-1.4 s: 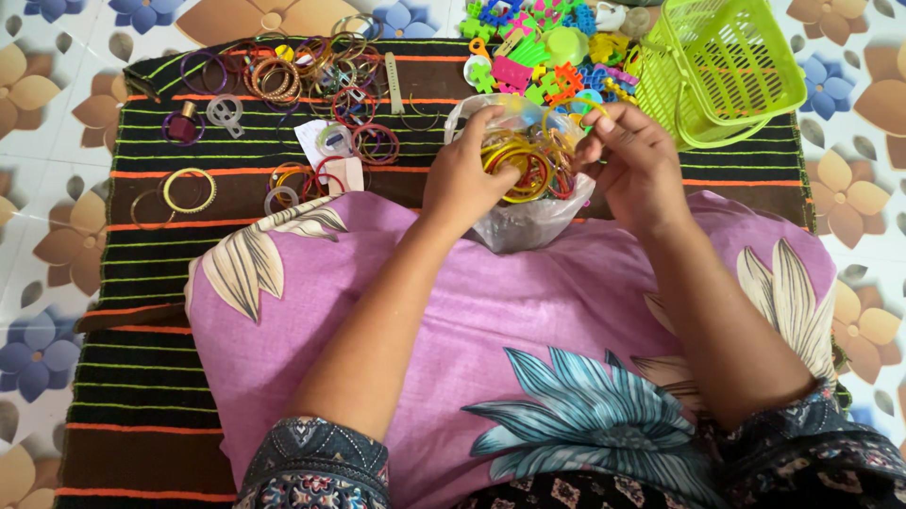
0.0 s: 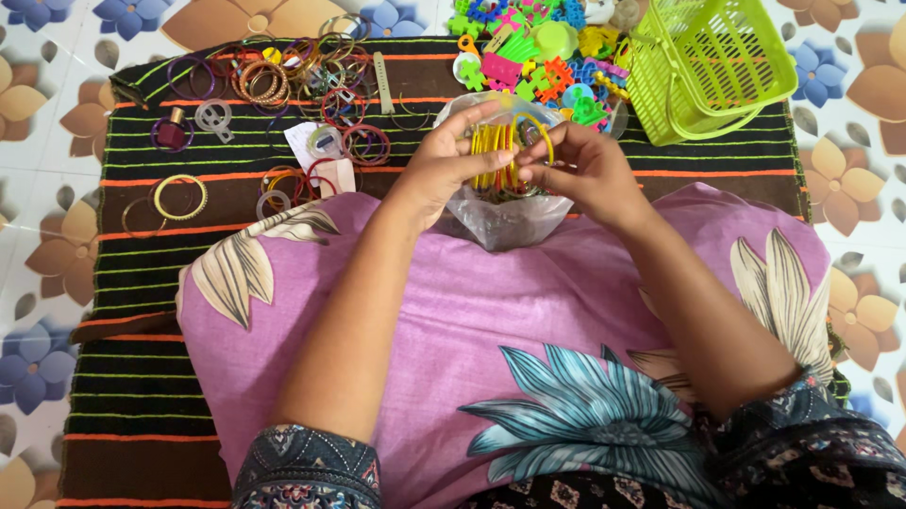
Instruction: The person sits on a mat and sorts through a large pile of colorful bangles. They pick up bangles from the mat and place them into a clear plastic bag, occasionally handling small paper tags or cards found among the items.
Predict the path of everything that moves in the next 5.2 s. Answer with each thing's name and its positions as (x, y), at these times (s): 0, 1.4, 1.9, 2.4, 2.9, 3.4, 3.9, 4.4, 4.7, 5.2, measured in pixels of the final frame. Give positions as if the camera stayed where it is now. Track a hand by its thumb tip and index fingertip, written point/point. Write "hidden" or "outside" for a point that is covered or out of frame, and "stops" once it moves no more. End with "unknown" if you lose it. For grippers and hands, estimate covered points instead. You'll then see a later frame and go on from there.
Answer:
bunch of yellow and red bangles: (535, 143) (535, 135) (571, 117) (571, 119) (539, 137) (536, 140) (552, 127) (564, 129) (580, 122) (561, 143)
left hand: (505, 155)/(499, 106) (505, 161)/(496, 112) (501, 160)/(499, 111) (501, 156)/(498, 106) (504, 154)/(495, 108) (508, 155)/(502, 114) (498, 153)/(499, 113) (490, 141)/(498, 120) (507, 148)/(512, 120) (503, 148)/(501, 116)
right hand: (528, 175)/(533, 157) (535, 157)/(545, 141) (580, 120)/(589, 105) (590, 112)/(591, 104) (547, 144)/(546, 140) (526, 171)/(536, 142) (551, 140)/(566, 121) (580, 120)/(600, 101) (595, 108)/(612, 90) (577, 134)/(575, 141)

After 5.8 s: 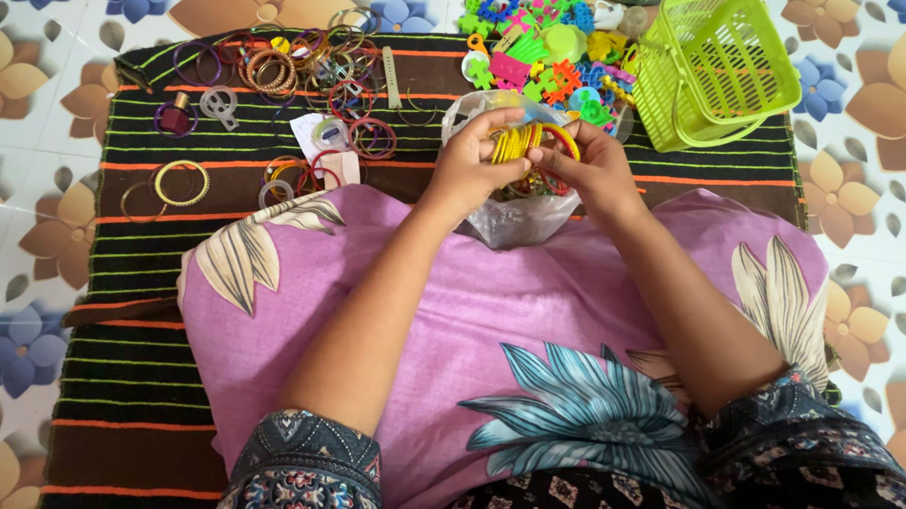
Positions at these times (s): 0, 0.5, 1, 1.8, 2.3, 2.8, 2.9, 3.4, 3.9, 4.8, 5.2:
bunch of yellow bangles: (514, 146) (513, 147) (514, 156) (524, 163) (517, 156) (512, 148) (513, 151) (512, 153) (509, 154) (538, 161) (538, 168)
bunch of yellow and red bangles: (558, 146) (566, 134) (576, 135) (584, 138) (576, 132) (549, 158) (556, 154) (561, 147) (553, 145) (610, 137) (612, 140)
left hand: (527, 164)/(523, 113) (525, 168)/(524, 119) (526, 158)/(524, 122) (542, 172)/(540, 137) (527, 164)/(529, 129) (525, 164)/(527, 128) (527, 167)/(530, 131) (522, 167)/(528, 131) (525, 172)/(523, 130) (559, 173)/(557, 142) (559, 166)/(556, 137)
right hand: (538, 154)/(549, 147) (557, 141)/(571, 134) (582, 136)/(605, 110) (603, 124)/(590, 108) (599, 116)/(595, 115) (540, 148)/(536, 154) (545, 146)/(542, 147) (548, 146)/(563, 137) (540, 165)/(546, 138) (625, 125)/(627, 109) (624, 126)/(619, 107)

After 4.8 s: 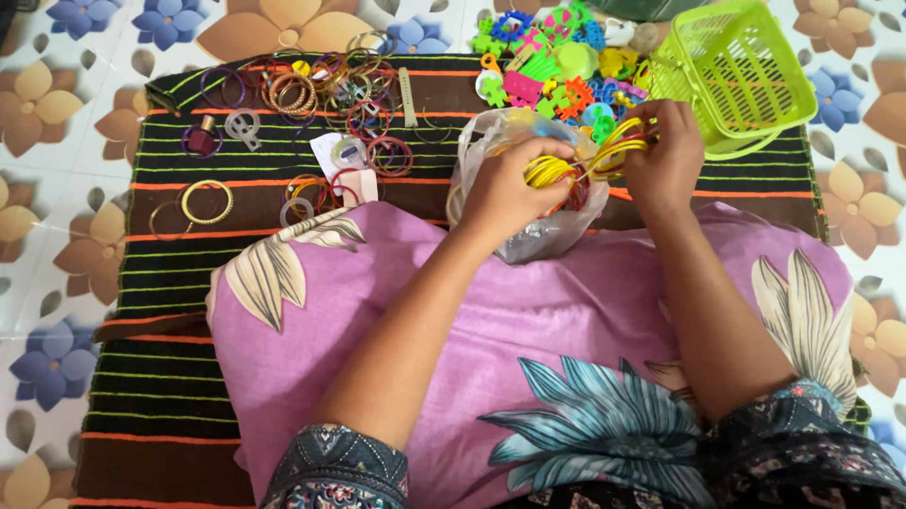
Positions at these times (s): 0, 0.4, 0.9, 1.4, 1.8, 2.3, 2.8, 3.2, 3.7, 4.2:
bunch of yellow bangles: (549, 171) (549, 179) (528, 156) (525, 143) (531, 138) (533, 136) (538, 160) (542, 158) (536, 159) (531, 145)
bunch of yellow and red bangles: (620, 147) (623, 150) (573, 170) (579, 166) (577, 172) (612, 145) (569, 160) (579, 156) (567, 168) (601, 142)
left hand: (570, 182)/(568, 152) (570, 176)/(567, 148) (537, 157)/(530, 111) (528, 147)/(516, 96) (527, 143)/(514, 95) (522, 136)/(508, 103) (547, 169)/(539, 126) (548, 175)/(536, 127) (543, 171)/(537, 129) (516, 142)/(514, 112)
right hand: (635, 134)/(637, 119) (634, 135)/(629, 117) (589, 159)/(583, 132) (563, 171)/(580, 137) (579, 161)/(577, 131) (643, 131)/(634, 122) (575, 151)/(574, 131) (577, 156)/(592, 131) (567, 165)/(578, 144) (629, 129)/(640, 125)

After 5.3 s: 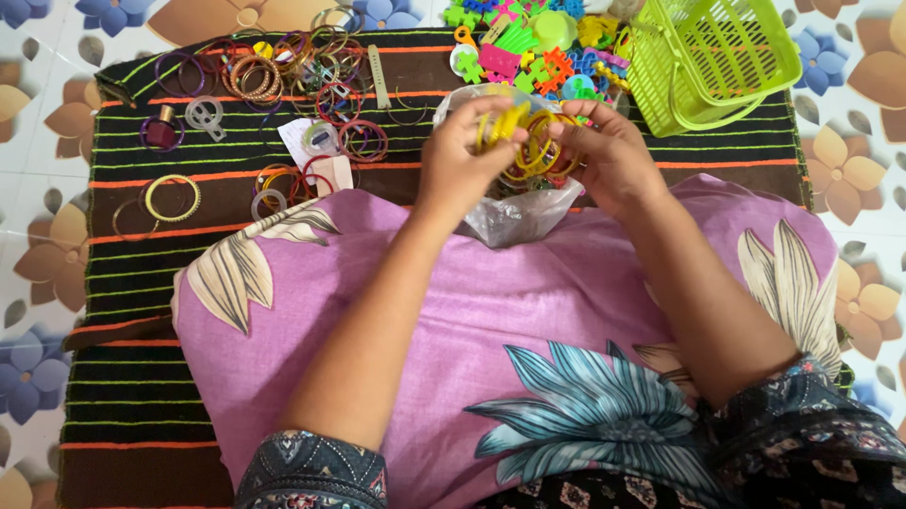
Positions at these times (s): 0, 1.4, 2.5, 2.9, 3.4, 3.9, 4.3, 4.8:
bunch of yellow bangles: (501, 129) (499, 132) (521, 125) (505, 132) (505, 134) (514, 129) (510, 144) (522, 145)
bunch of yellow and red bangles: (541, 143) (556, 132) (594, 109) (559, 136) (562, 135) (591, 115) (545, 155) (550, 141)
left hand: (514, 143)/(511, 102) (513, 139)/(505, 98) (517, 130)/(506, 93) (523, 141)/(503, 94) (523, 138)/(503, 91) (488, 117)/(487, 95) (511, 144)/(513, 95) (530, 165)/(518, 89)
right hand: (559, 127)/(564, 107) (573, 122)/(567, 94) (620, 94)/(629, 84) (582, 122)/(562, 110) (592, 118)/(591, 114) (612, 109)/(610, 98) (560, 139)/(546, 111) (545, 142)/(551, 111)

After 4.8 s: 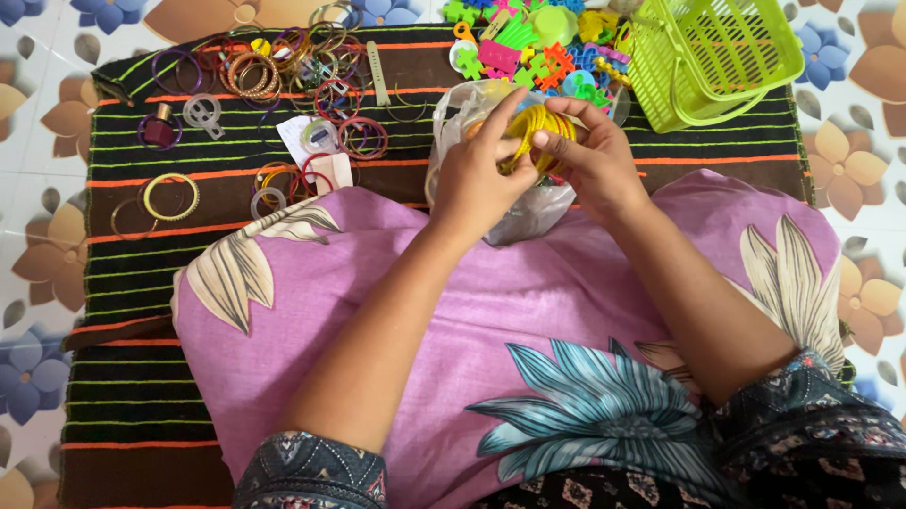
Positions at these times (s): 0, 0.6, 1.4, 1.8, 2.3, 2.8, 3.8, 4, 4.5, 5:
bunch of yellow bangles: (521, 141) (501, 128) (521, 121) (531, 123) (500, 123) (526, 137) (515, 116) (513, 117) (524, 142) (512, 130)
bunch of yellow and red bangles: (549, 137) (582, 125) (555, 130) (557, 129) (577, 123) (558, 147) (591, 116) (585, 119) (544, 151) (578, 125)
left hand: (530, 161)/(517, 83) (479, 114)/(470, 83) (526, 144)/(513, 82) (534, 150)/(500, 67) (477, 118)/(456, 90) (524, 143)/(507, 102) (485, 120)/(472, 92) (483, 123)/(478, 96) (527, 158)/(523, 110) (499, 133)/(489, 102)
right hand: (544, 138)/(550, 106) (614, 81)/(613, 97) (562, 118)/(547, 125) (562, 123)/(551, 130) (608, 79)/(621, 113) (576, 111)/(559, 132) (622, 82)/(621, 99) (620, 86)/(608, 111) (543, 133)/(537, 146) (604, 104)/(601, 96)

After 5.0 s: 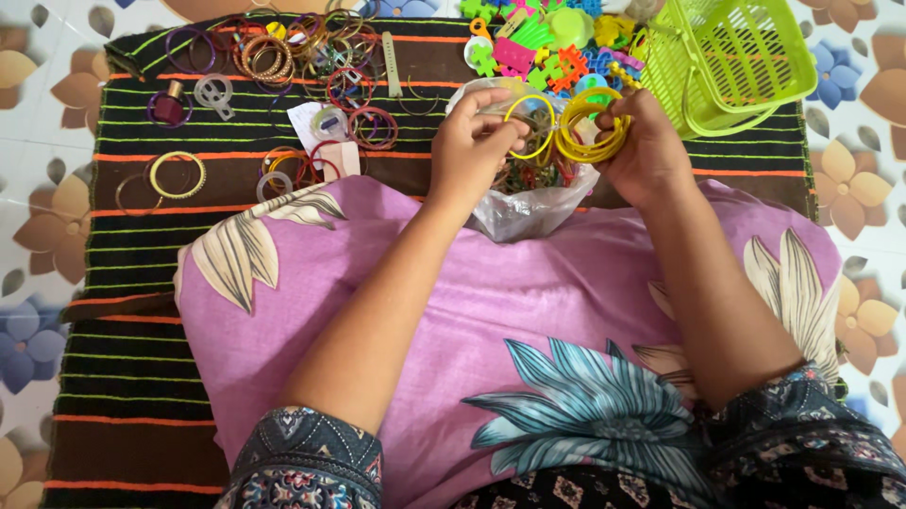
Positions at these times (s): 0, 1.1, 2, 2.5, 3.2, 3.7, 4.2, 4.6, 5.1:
bunch of yellow bangles: (528, 126) (547, 146) (526, 142) (517, 137) (512, 160) (504, 136) hidden hidden hidden
bunch of yellow and red bangles: (593, 124) (561, 148) hidden hidden hidden hidden hidden hidden hidden
clear plastic bag of bangles: (524, 171) (524, 171) (524, 171) (524, 171) (519, 161) (540, 130) (533, 138) (543, 146) (536, 149)
left hand: (515, 128)/(506, 96) (548, 157)/(546, 116) (499, 130)/(501, 109) (497, 134)/(490, 109) (467, 139)/(460, 140) (451, 97)/(448, 87) (478, 132)/(446, 76) (489, 152)/(483, 88) (465, 141)/(447, 119)
right hand: (621, 104)/(619, 96) (563, 126)/(557, 135) (520, 180)/(530, 116) (537, 175)/(536, 150) (576, 153)/(593, 152) (650, 103)/(635, 106) (632, 105)/(610, 119) (584, 197)/(589, 176) (548, 186)/(546, 165)

